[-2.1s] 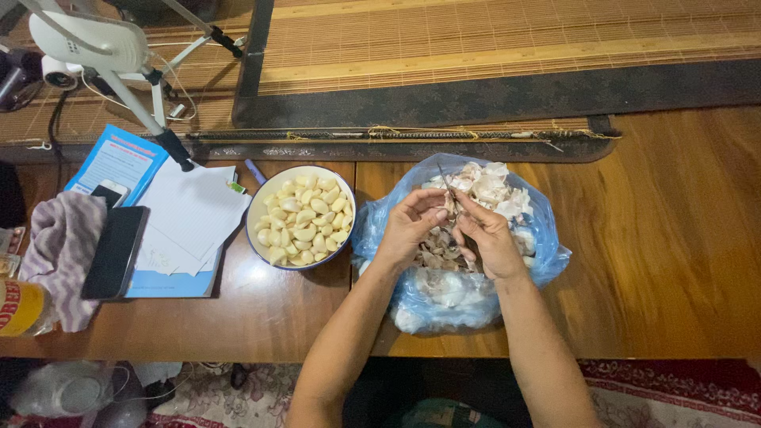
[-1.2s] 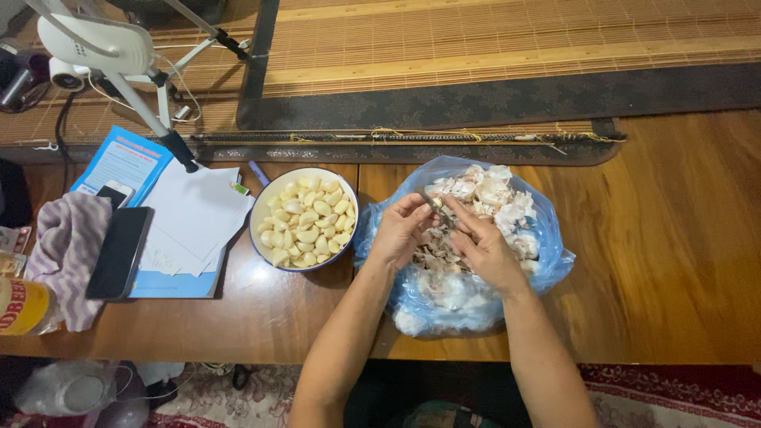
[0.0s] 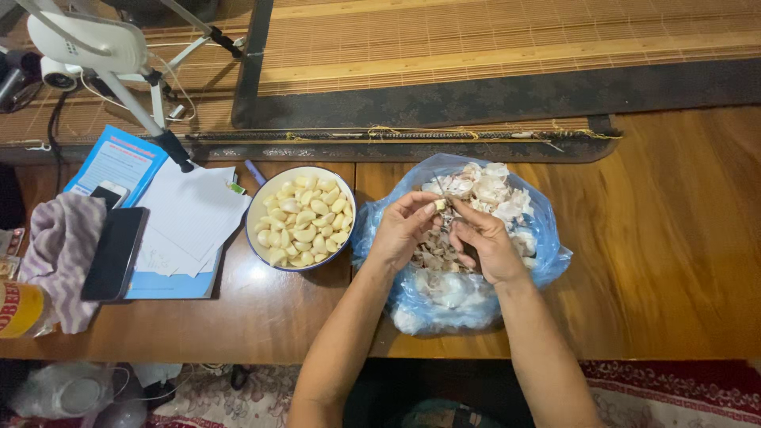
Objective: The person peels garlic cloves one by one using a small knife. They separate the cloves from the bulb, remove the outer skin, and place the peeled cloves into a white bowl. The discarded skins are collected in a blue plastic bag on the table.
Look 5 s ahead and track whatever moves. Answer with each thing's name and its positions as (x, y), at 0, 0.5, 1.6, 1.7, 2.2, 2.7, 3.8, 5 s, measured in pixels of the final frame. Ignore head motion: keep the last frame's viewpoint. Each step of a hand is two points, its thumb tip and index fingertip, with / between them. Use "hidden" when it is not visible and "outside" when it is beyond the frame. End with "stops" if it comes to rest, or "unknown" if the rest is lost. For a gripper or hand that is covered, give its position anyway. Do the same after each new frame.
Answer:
small knife: (452, 204) (449, 203) (453, 193) (450, 199) (455, 200) (457, 202) (445, 200) (466, 192)
left hand: (432, 207)/(436, 200) (443, 215)/(434, 193) (339, 205)/(325, 184) (388, 219)/(396, 204) (406, 279)/(405, 276) (423, 234)/(427, 230) (428, 199)/(428, 190) (427, 199)/(422, 186)
right hand: (456, 225)/(448, 197) (458, 225)/(450, 199) (458, 221)/(453, 187) (457, 223)/(451, 192) (459, 221)/(454, 190) (460, 221)/(458, 190) (452, 221)/(447, 192) (468, 206)/(477, 173)

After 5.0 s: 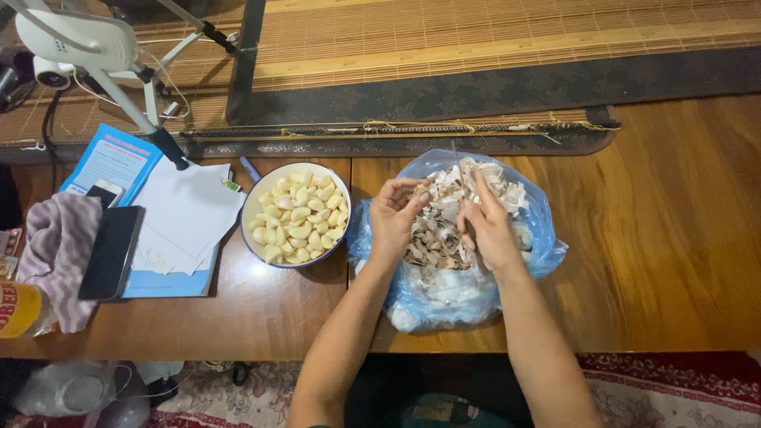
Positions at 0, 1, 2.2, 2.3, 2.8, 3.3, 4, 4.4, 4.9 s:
small knife: (464, 188) (445, 199) (439, 207) (438, 205) (445, 200) (453, 199) (447, 208) (435, 210) (452, 198)
garlic clove: (422, 190) (432, 196) (426, 199) (426, 199) (434, 196) (430, 193) (421, 194) (424, 203) (434, 204)
left hand: (425, 196)/(419, 182) (429, 206)/(429, 191) (424, 202)/(425, 191) (425, 202)/(427, 191) (437, 210)/(431, 185) (426, 197)/(429, 185) (416, 197)/(415, 189) (421, 201)/(418, 193) (428, 207)/(429, 196)
right hand: (466, 203)/(475, 169) (452, 212)/(446, 185) (443, 224)/(440, 191) (445, 223)/(442, 191) (454, 217)/(445, 192) (461, 215)/(452, 190) (449, 222)/(453, 190) (442, 226)/(437, 192) (455, 213)/(450, 188)

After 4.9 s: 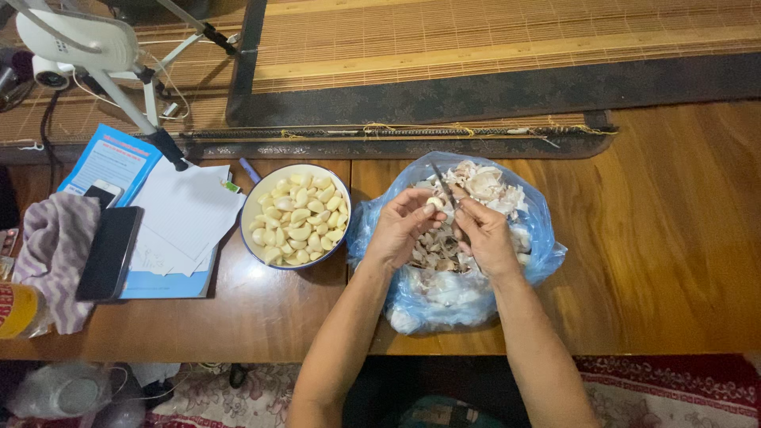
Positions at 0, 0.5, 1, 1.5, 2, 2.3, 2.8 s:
small knife: (452, 199) (468, 190) (436, 205) (460, 190) (461, 192) (441, 204) (450, 201)
left hand: (428, 207)/(430, 196) (436, 209)/(425, 193) (427, 209)/(420, 197) (425, 208)/(415, 197) (317, 210)/(295, 191) (414, 247)/(421, 238) (421, 247)/(426, 240)
right hand: (455, 214)/(450, 189) (469, 205)/(468, 179) (447, 223)/(438, 191) (464, 209)/(460, 183) (466, 212)/(478, 173) (450, 224)/(437, 195) (455, 216)/(455, 189)

